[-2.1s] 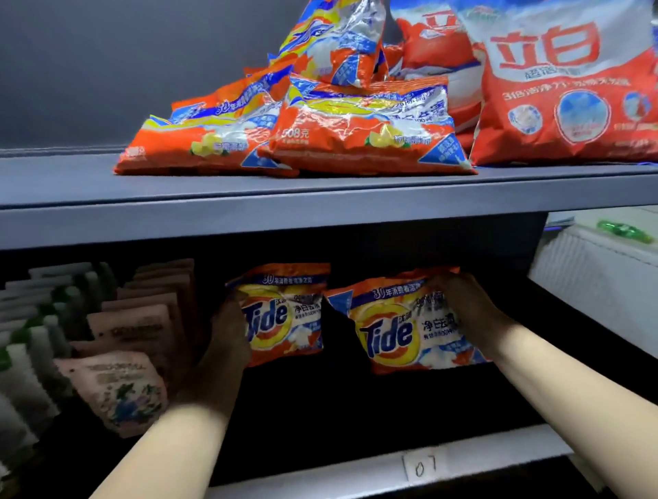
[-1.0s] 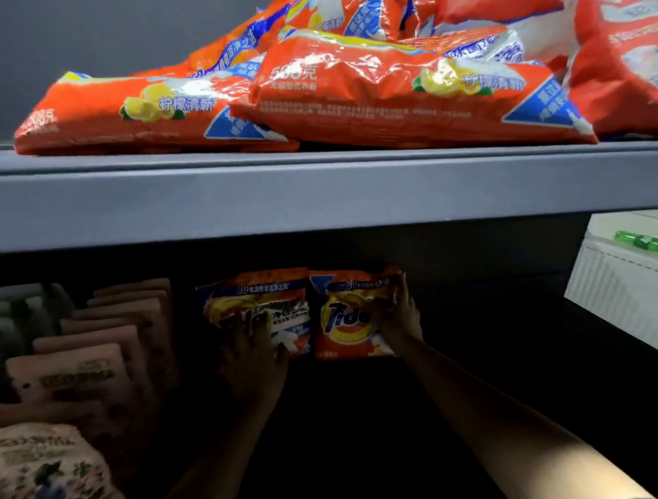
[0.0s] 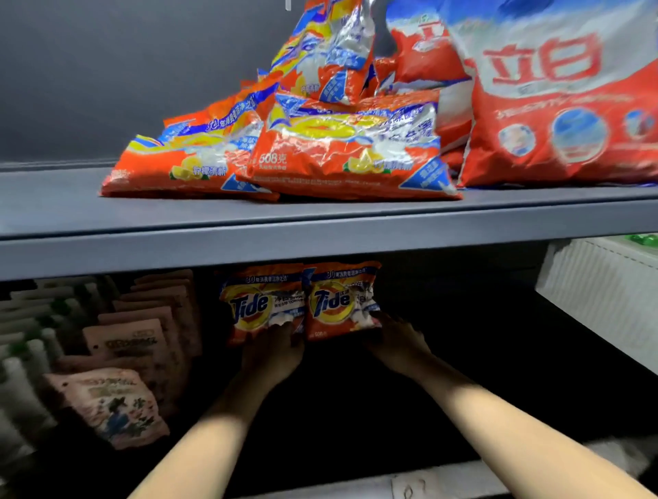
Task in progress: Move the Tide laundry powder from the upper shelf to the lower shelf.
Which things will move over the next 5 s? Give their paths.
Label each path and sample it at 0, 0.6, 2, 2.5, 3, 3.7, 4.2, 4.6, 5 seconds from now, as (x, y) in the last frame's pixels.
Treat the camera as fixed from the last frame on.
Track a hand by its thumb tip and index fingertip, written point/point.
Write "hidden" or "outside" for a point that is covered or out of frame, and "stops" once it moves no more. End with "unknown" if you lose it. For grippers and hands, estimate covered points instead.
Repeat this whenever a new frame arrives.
orange Tide powder bag: (190, 152) (190, 152) (179, 153) (142, 125) (128, 249) (246, 403) (266, 340) (261, 319) (260, 318)
orange Tide powder bag: (352, 147) (352, 147) (349, 145) (379, 124) (463, 244) (471, 370) (402, 332) (363, 318) (347, 311)
left hand: (304, 331)/(296, 319) (338, 353)/(324, 337) (155, 144)/(149, 160) (43, 68)/(71, 122) outside (176, 383)/(195, 412) (213, 321)/(225, 325) (221, 307)/(238, 317) (264, 326)/(221, 317)
right hand: (357, 328)/(369, 305) (446, 352)/(437, 301) (387, 138)/(405, 142) (442, 94)/(451, 88) (549, 206)/(606, 212) (515, 365)/(511, 364) (432, 328)/(424, 318) (389, 312)/(384, 310) (361, 315)/(383, 293)

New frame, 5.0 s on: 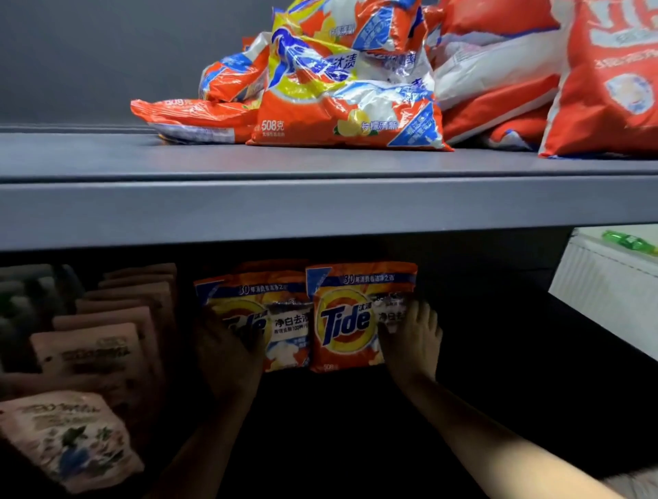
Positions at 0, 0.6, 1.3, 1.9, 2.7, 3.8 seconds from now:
orange Tide powder bag: (347, 101) (347, 101) (347, 101) (347, 101) (350, 109) (339, 72)
orange Tide powder bag: (355, 23) (355, 23) (355, 23) (355, 23) (356, 23) outside
left hand: (262, 331)/(211, 320) (301, 352)/(294, 318) (371, 410)/(340, 400) outside/(317, 57) (326, 12)/(276, 82) outside/(281, 6)
right hand: (379, 319)/(402, 294) (361, 352)/(359, 317) (466, 394)/(447, 345) outside/(613, 46) outside outside

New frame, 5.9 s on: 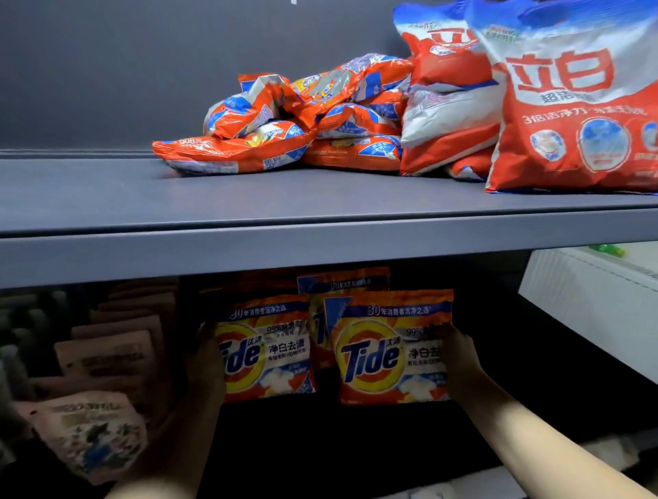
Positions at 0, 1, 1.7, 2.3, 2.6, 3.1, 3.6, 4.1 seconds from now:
orange Tide powder bag: (259, 348) (251, 350) (254, 327) stops
orange Tide powder bag: (393, 347) (356, 335) (358, 325) stops
orange Tide powder bag: (247, 108) (247, 108) (247, 108) (247, 108) (247, 108) (247, 108) (249, 72) (266, 109)
orange Tide powder bag: (347, 82) (347, 82) (347, 82) (347, 82) (347, 82) (347, 82) (325, 86) (330, 63)
left hand: (216, 315)/(223, 320) (293, 393)/(297, 353) (313, 379)/(307, 361) (479, 299)/(393, 314) (247, 61)/(248, 72) (258, 88)/(224, 71) (254, 82)/(247, 84) (255, 103)/(226, 78)
right hand: (430, 324)/(417, 327) (365, 381)/(356, 347) (395, 376)/(381, 346) (585, 344)/(521, 295) (512, 102)/(485, 101) (389, 57)/(382, 57) (368, 87)/(346, 68) (369, 34)/(364, 60)

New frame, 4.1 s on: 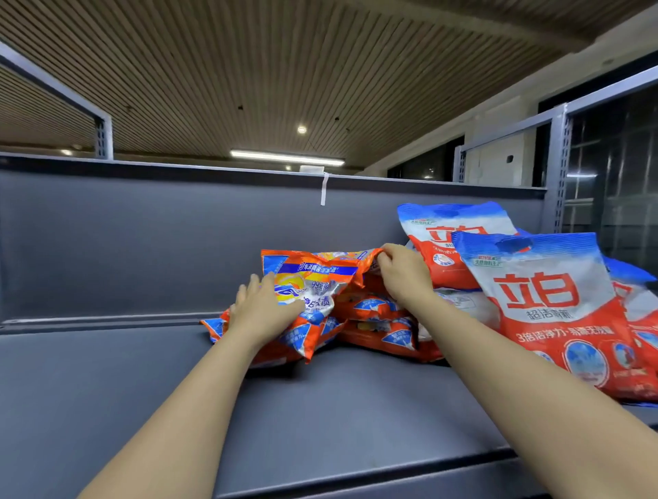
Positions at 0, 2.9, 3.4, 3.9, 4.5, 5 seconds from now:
orange Tide powder bag: (303, 298) hidden outside outside outside outside
orange Tide powder bag: (355, 264) hidden outside outside outside outside

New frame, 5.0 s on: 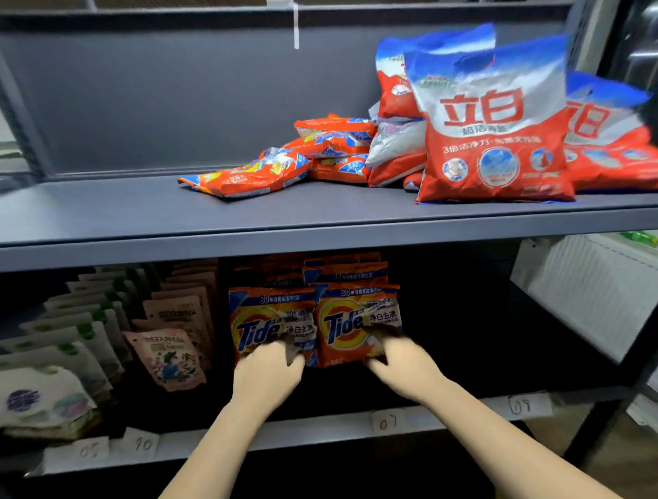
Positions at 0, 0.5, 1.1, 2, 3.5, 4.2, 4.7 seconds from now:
orange Tide powder bag: (250, 175) (250, 175) (263, 175) (223, 159) (210, 151) (198, 142) (170, 165)
orange Tide powder bag: (334, 125) (334, 125) (334, 125) (323, 122) (299, 157) (324, 138) (378, 165)
left hand: (302, 344)/(291, 341) (294, 255)/(292, 269) (227, 159)/(210, 179) (189, 131)/(176, 120) (188, 109)/(177, 135) (150, 121)/(151, 124) (82, 115)/(31, 110)
right hand: (365, 353)/(365, 326) (387, 281)/(384, 276) (348, 131)/(353, 126) (354, 102)/(351, 100) (303, 129)/(357, 116) (342, 105)/(345, 99) (442, 134)/(446, 118)

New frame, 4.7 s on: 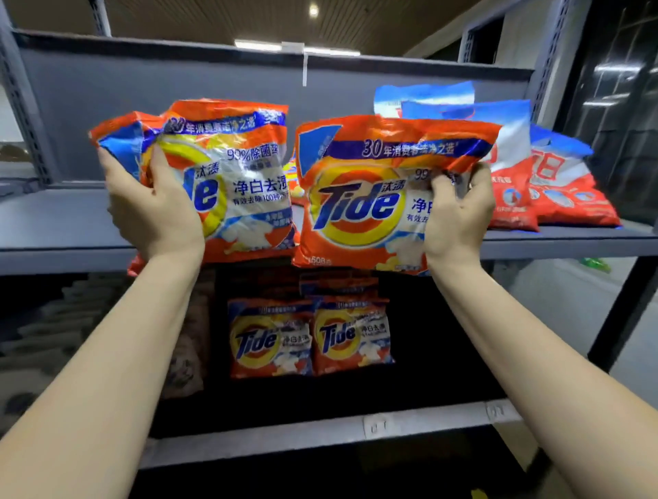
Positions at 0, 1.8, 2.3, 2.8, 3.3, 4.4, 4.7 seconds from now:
orange Tide powder bag: (206, 185) (270, 358) (269, 359) (272, 352) (274, 341) (274, 341) hidden
orange Tide powder bag: (386, 196) (352, 354) (353, 353) (354, 346) (355, 340) stops
left hand: (150, 144)/(101, 135) (239, 324)/(240, 333) (311, 378)/(298, 349) (314, 370)/(305, 333) (300, 347)/(290, 344) (293, 161)/(285, 158) (298, 167)/(279, 173)
right hand: (439, 176)/(443, 165) (365, 328)/(385, 315) (339, 410)/(339, 351) (343, 378)/(340, 341) (355, 359)/(352, 333) (361, 173)/(360, 177) (364, 169)/(363, 174)

